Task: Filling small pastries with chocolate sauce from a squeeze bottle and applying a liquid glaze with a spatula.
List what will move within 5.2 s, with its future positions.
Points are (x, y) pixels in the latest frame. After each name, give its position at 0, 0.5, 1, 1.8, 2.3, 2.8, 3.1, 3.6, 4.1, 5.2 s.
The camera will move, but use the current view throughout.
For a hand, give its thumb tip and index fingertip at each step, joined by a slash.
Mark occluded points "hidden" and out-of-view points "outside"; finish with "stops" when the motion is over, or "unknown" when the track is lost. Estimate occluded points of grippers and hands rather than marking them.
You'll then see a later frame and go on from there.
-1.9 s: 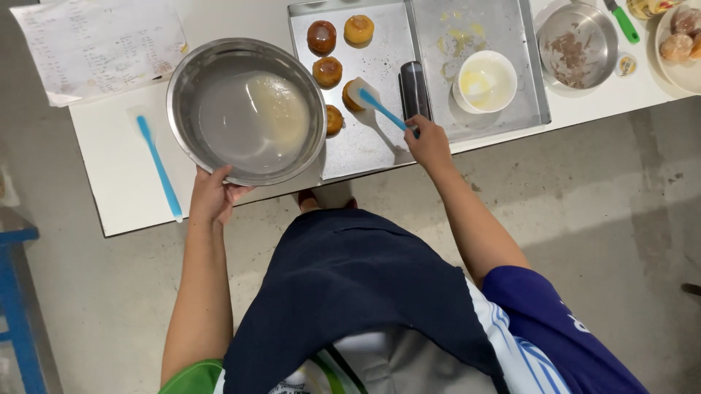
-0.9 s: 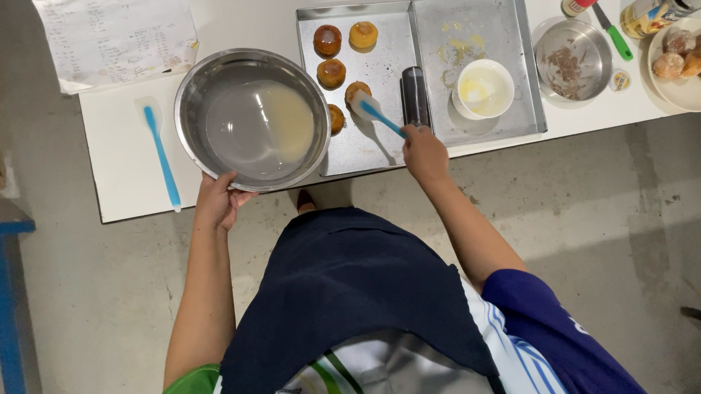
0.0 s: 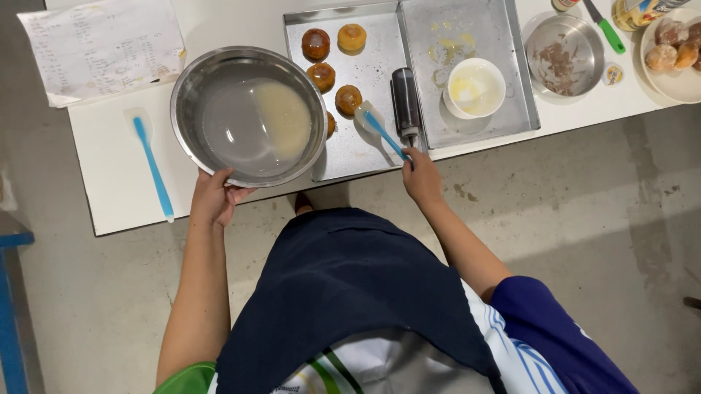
large steel mixing bowl: (249, 116) (247, 112) (245, 112) (215, 90) (200, 86) (202, 103) (197, 103) (214, 96) (239, 99) (226, 105)
blue silicone spatula: (384, 135) (376, 128) (383, 121) (367, 137) (337, 145) (344, 122) (360, 131) (357, 97) (312, 118) (339, 111)
left hand: (231, 171)/(217, 150) (230, 166)/(219, 146) (231, 166)/(220, 149) (197, 140)/(192, 121) (179, 130)/(180, 111) (179, 133)/(175, 114) (175, 131)/(171, 113) (190, 130)/(180, 109) (211, 141)/(198, 113) (200, 144)/(187, 120)
right hand: (406, 162)/(404, 151) (407, 154)/(401, 141) (408, 156)/(405, 138) (373, 178)/(374, 154) (345, 188)/(346, 166) (361, 150)/(362, 140) (387, 150)/(383, 141) (384, 130)/(387, 121) (342, 120)/(340, 114) (371, 142)/(369, 133)

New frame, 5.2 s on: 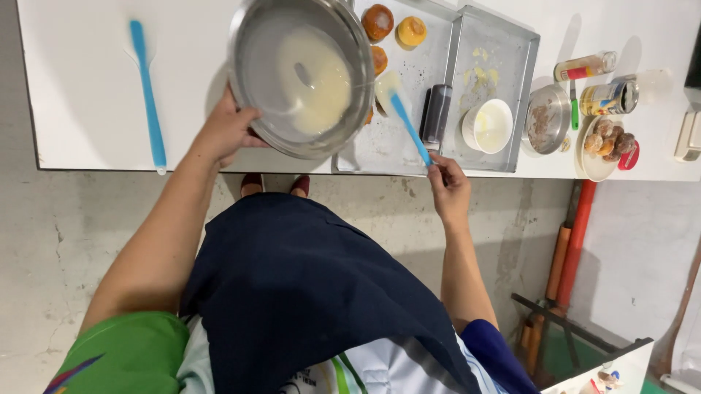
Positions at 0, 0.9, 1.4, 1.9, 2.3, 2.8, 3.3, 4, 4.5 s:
large steel mixing bowl: (301, 74) (275, 66) (274, 65) (273, 62) (270, 63) (272, 63) (275, 62) (273, 62) (266, 59)
blue silicone spatula: (409, 125) (384, 156) (379, 146) (382, 142) (384, 154) (376, 150) (371, 143) (382, 156) (373, 144)
left hand: (260, 110)/(241, 69) (238, 99)/(219, 60) (236, 99)/(219, 61) (237, 97)/(218, 59) (234, 98)/(217, 60) (237, 97)/(219, 62) (241, 96)/(226, 61) (238, 96)/(221, 62) (231, 96)/(217, 62)
right hand: (432, 167)/(430, 157) (404, 189)/(404, 180) (395, 180)/(394, 166) (391, 176)/(395, 161) (398, 191)/(400, 178) (397, 188)/(395, 171) (395, 181)/(392, 164) (398, 192)/(398, 177) (392, 178)/(392, 163)

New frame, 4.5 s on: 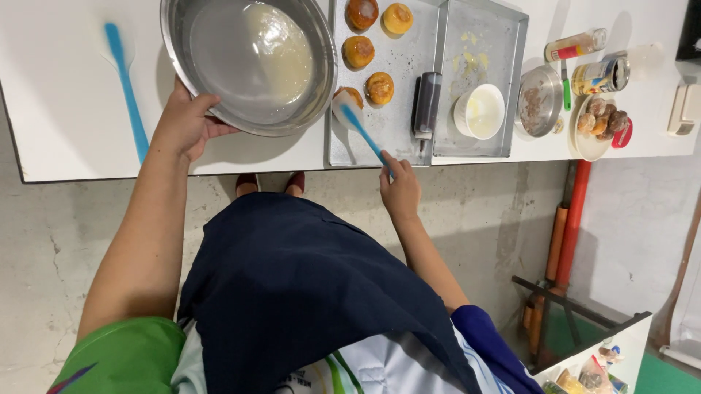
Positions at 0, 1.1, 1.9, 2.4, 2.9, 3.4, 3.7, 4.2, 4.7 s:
large steel mixing bowl: (249, 55) (248, 46) (258, 9) outside stops
blue silicone spatula: (365, 135) (286, 94) (291, 78) stops
left hand: (216, 95)/(199, 60) (213, 94)/(212, 79) (210, 57)/(204, 29) (209, 31)/(219, 40) (140, 3)/outside (310, 25)/(311, 15) (413, 53)/(414, 47) (451, 70)/(449, 68) (402, 99)/(401, 74)
right hand: (386, 169)/(384, 153) (315, 137)/(310, 114) (387, 198)/(387, 187) (395, 198)/(391, 194) (394, 196)/(390, 194) (397, 210)/(394, 211) (425, 231)/(422, 231) (458, 212)/(454, 214) (445, 216)/(441, 217)

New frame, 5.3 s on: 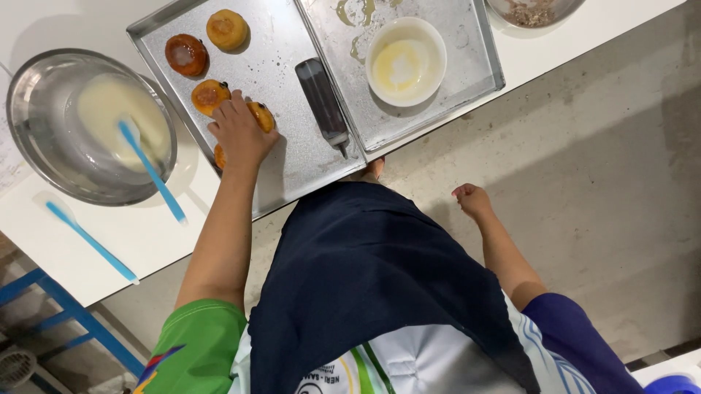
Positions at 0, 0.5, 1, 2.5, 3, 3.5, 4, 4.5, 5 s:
small golden pastry: (260, 117) (252, 121) (191, 164) (92, 261) (198, 184) (251, 129) (248, 121) (261, 113) (236, 128)
left hand: (274, 132)/(236, 92) (269, 134)/(227, 95) (208, 187)/(151, 144) (76, 301)/(32, 244) (205, 210)/(155, 162) (260, 144)/(219, 108) (262, 131)/(221, 99) (273, 122)/(239, 87) (244, 157)/(187, 100)
right hand: (460, 195)/(453, 197) (463, 197)/(458, 197) (455, 179)/(449, 180) (190, 219)/(148, 205) (277, 206)/(261, 194) (355, 200)/(343, 187) (392, 186)/(381, 173) (427, 180)/(417, 168) (426, 169)/(420, 157)

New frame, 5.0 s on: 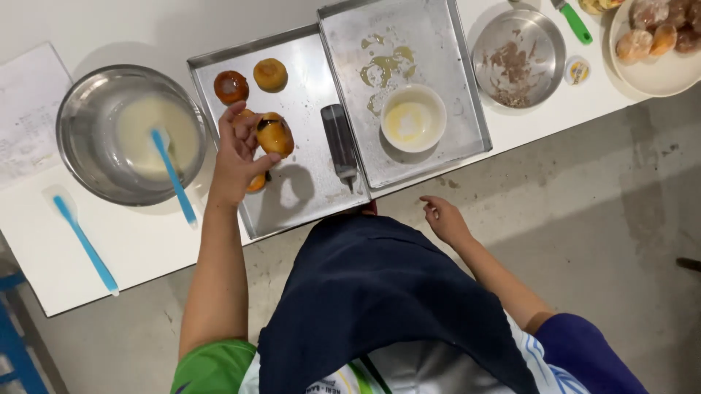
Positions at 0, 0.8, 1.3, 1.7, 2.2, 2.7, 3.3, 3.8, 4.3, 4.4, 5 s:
small golden pastry: (275, 136) (596, 75) outside (699, 80) (697, 71) stops
small golden-brown pastry: (256, 182) (256, 182) (256, 182) (256, 182) (256, 182) (256, 182) (256, 182) (268, 170) (273, 170) (278, 166) (356, 100)
left hand: (280, 157)/(244, 104) (598, 96)/(615, 27) outside (690, 87)/outside (691, 83)/outside (443, 115)/(433, 82) (273, 192)/(246, 159) (280, 185)/(254, 157) (284, 186)/(265, 157) (288, 184)/(271, 154) (367, 131)/(351, 71)
right hand: (426, 209)/(421, 198) (523, 223)/(520, 214) (582, 242)/(578, 237) (570, 247)/(565, 241) (562, 242)/(559, 235) (529, 212)/(526, 207) (472, 208)/(465, 202) (471, 207)/(463, 201) (476, 209)/(468, 201) (478, 210)/(470, 203) (485, 232)/(481, 225)

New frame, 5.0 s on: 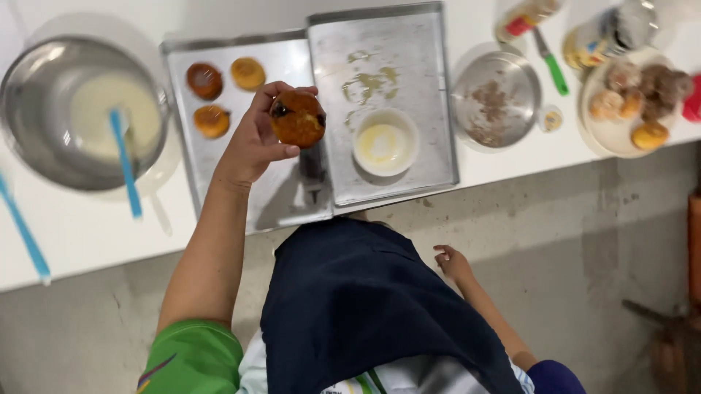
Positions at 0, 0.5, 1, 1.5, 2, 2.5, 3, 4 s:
small golden-brown pastry: (297, 118) (584, 115) (639, 137) (618, 137) (625, 130) stops
small golden pastry: (211, 120) (211, 120) (211, 120) (211, 120) (211, 120) (211, 120) (229, 110) (269, 82)
left hand: (301, 154)/(293, 88) (579, 142)/(616, 92) (633, 145)/(668, 131) (630, 129)/(654, 129) (575, 107)/(613, 76) (264, 133)/(239, 104) (234, 130)/(210, 94) (282, 113)/(255, 51)
right hand: (437, 257)/(435, 248) (484, 268)/(483, 260) (501, 291)/(499, 284) (502, 290)/(500, 284) (499, 269)/(494, 265) (471, 233)/(465, 227) (439, 245)/(436, 236) (442, 260)/(440, 251)

